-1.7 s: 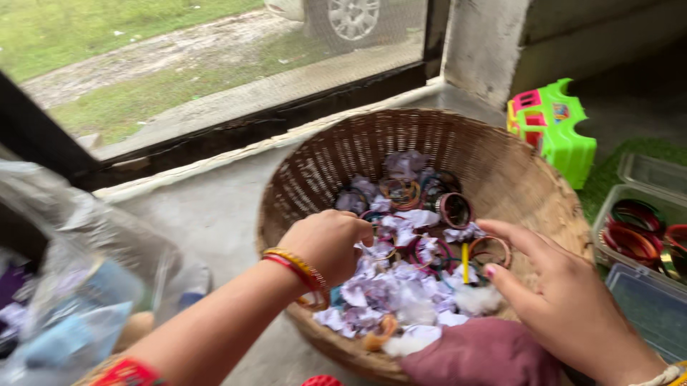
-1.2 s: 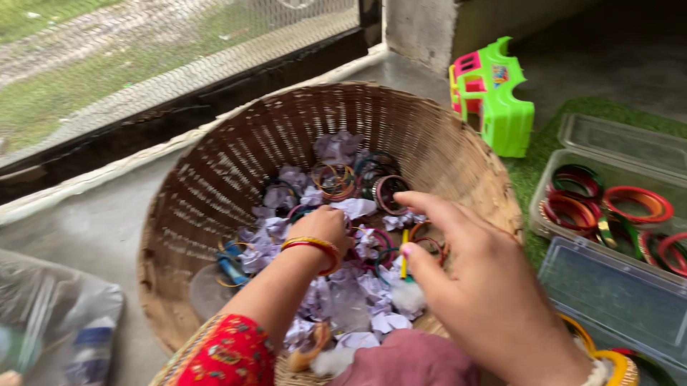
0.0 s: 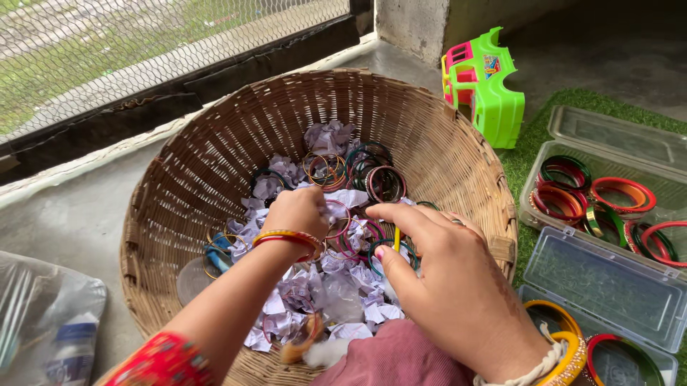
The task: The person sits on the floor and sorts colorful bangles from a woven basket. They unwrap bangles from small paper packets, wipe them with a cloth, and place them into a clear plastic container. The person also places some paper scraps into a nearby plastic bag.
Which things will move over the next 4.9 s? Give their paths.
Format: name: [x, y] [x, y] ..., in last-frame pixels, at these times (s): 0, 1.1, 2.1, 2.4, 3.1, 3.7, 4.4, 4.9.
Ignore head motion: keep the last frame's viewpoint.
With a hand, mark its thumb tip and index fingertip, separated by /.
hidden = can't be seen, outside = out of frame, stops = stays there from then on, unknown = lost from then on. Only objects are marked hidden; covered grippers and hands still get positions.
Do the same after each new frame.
crumpled lilac paper scrap: [325, 214] [190, 281] outside hidden hidden hidden hidden hidden
crumpled lilac paper scrap: hidden hidden hidden hidden hidden hidden [255, 281] [214, 274]
left hand: [321, 219]/[322, 212] [200, 274]/[214, 262] outside outside outside [235, 265]/[261, 227] [251, 283]/[260, 271] [216, 288]/[214, 260]
right hand: [385, 253]/[376, 211] [356, 298]/[339, 258] outside outside [188, 328]/[155, 280] [364, 302]/[351, 253] [365, 287]/[355, 250] [366, 292]/[355, 255]

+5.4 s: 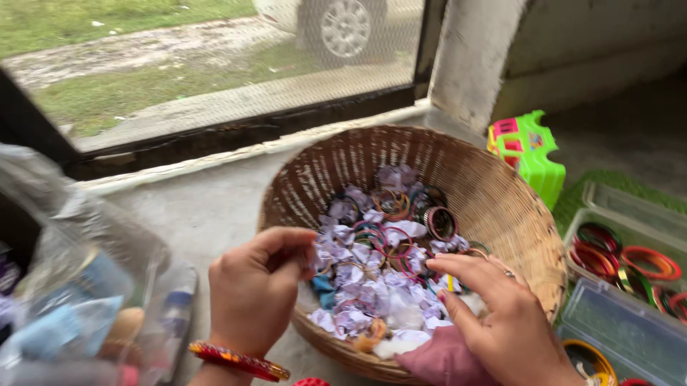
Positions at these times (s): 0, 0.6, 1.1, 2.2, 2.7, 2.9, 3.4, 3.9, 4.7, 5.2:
crumpled lilac paper scrap: [312, 255] outside [67, 262] hidden hidden hidden hidden hidden hidden hidden
crumpled lilac paper scrap: hidden hidden hidden hidden hidden hidden hidden [315, 249] [334, 265] [330, 261]
left hand: [300, 249]/[308, 235] outside [37, 271]/[74, 254] [257, 238]/[285, 201] [343, 252]/[355, 233] [342, 246]/[352, 233] [340, 243]/[346, 239] [327, 251]/[328, 235] [338, 272]/[347, 257] [328, 267]/[335, 250]
right hand: [442, 297]/[435, 264] [232, 321]/[205, 278] [164, 331]/[134, 289] [445, 310]/[435, 267] [449, 290]/[443, 254] [454, 278]/[450, 242] [454, 276]/[449, 244] [455, 282]/[451, 252] [453, 292]/[449, 263] [454, 294]/[449, 263]

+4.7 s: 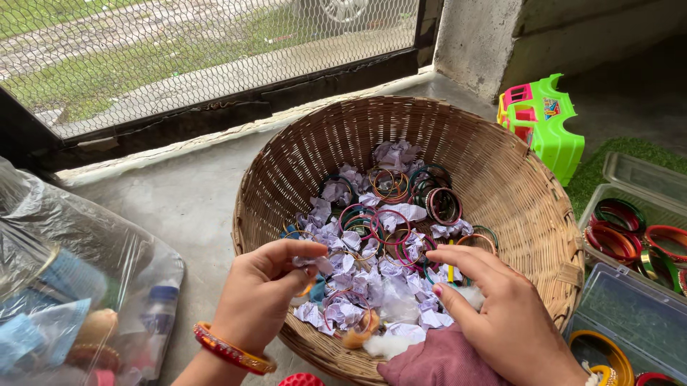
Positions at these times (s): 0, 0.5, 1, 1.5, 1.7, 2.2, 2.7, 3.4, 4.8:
crumpled lilac paper scrap: [308, 261] [303, 257] [96, 186] outside hidden hidden hidden hidden hidden
left hand: [312, 268]/[323, 251] [300, 263]/[308, 244] [78, 190]/[74, 172] outside outside [100, 201]/[91, 176] [292, 269]/[295, 247] [405, 223]/[412, 215] [386, 229]/[381, 224]
right hand: [441, 290]/[437, 257] [442, 293]/[437, 257] [339, 272]/[326, 230] [127, 295]/[105, 250] [152, 295]/[133, 253] [348, 265]/[340, 223] [459, 302]/[453, 259] [489, 251]/[489, 213] [466, 257]/[466, 223]

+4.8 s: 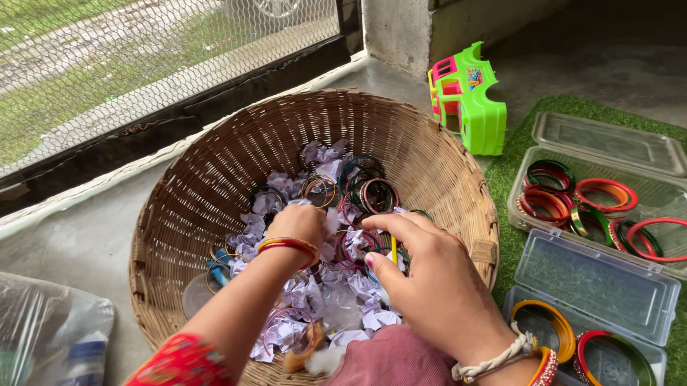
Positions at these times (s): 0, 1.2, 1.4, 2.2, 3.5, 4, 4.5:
crumpled lilac paper scrap: [331, 220] [309, 298] [296, 296] outside hidden hidden hidden
crumpled lilac paper scrap: [266, 203] [266, 203] [266, 203] hidden hidden hidden [278, 190]
left hand: [325, 232]/[320, 228] [310, 317]/[314, 298] [292, 304]/[288, 286] outside [67, 264]/[60, 236] [274, 238]/[278, 214] [274, 195]/[279, 184]
right hand: [373, 258]/[371, 222] [325, 299]/[323, 286] [325, 304]/[318, 280] outside [371, 289]/[353, 242] [371, 270]/[361, 224] [358, 258]/[350, 219]

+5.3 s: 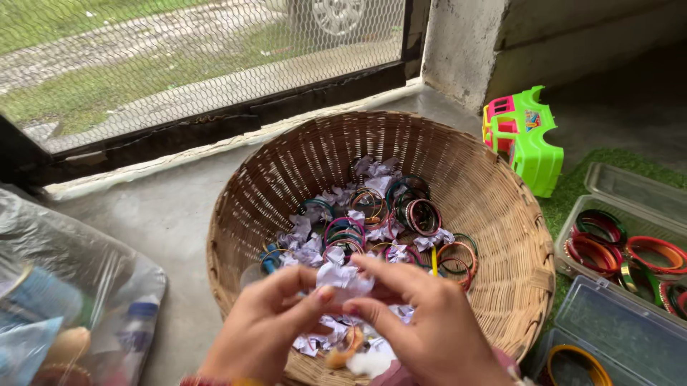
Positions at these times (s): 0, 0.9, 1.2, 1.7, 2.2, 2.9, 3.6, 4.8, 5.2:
crumpled lilac paper scrap: [343, 282] [347, 325] [346, 322] [45, 311] outside hidden hidden hidden hidden
crumpled lilac paper scrap: hidden hidden hidden hidden hidden hidden hidden [383, 169] [368, 192]
left hand: [325, 295]/[333, 287] [347, 334]/[341, 312] [331, 332]/[341, 306] [34, 310]/[47, 293] outside [8, 308]/[47, 282] [45, 199]/[101, 179] [386, 198]/[390, 186] [385, 194]/[372, 189]
right hand: [357, 312]/[360, 262] [372, 354]/[381, 261] [366, 358]/[367, 263] [293, 356]/[257, 278] [149, 369]/[93, 304] [209, 360]/[168, 291] [432, 303]/[422, 236] [433, 274]/[425, 230] [432, 278]/[420, 236]

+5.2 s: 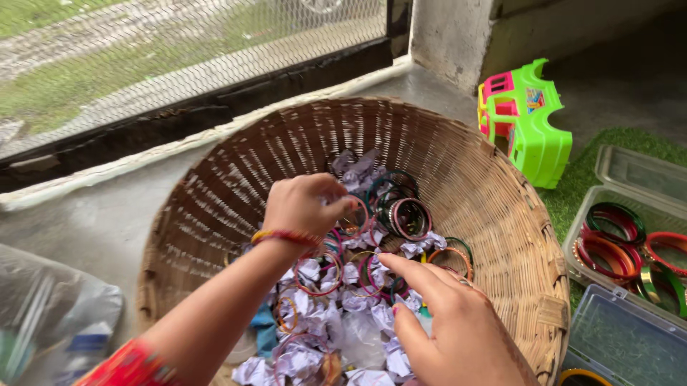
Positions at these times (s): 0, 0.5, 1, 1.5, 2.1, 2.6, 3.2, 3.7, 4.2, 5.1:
crumpled lilac paper scrap: [335, 199] [287, 344] [312, 360] [327, 372] [282, 376] outside hidden hidden hidden hidden
left hand: [354, 202]/[341, 195] [277, 357]/[269, 329] [305, 373]/[296, 352] outside/[317, 383] outside outside outside outside outside [313, 245]/[305, 235]
right hand: [405, 311]/[391, 258] outside/[305, 324] [336, 382]/[334, 342] [355, 377]/[350, 352] outside/[326, 333] outside/[234, 373] outside/[138, 382] outside/[172, 369] [379, 358]/[374, 292] [412, 298]/[415, 246]

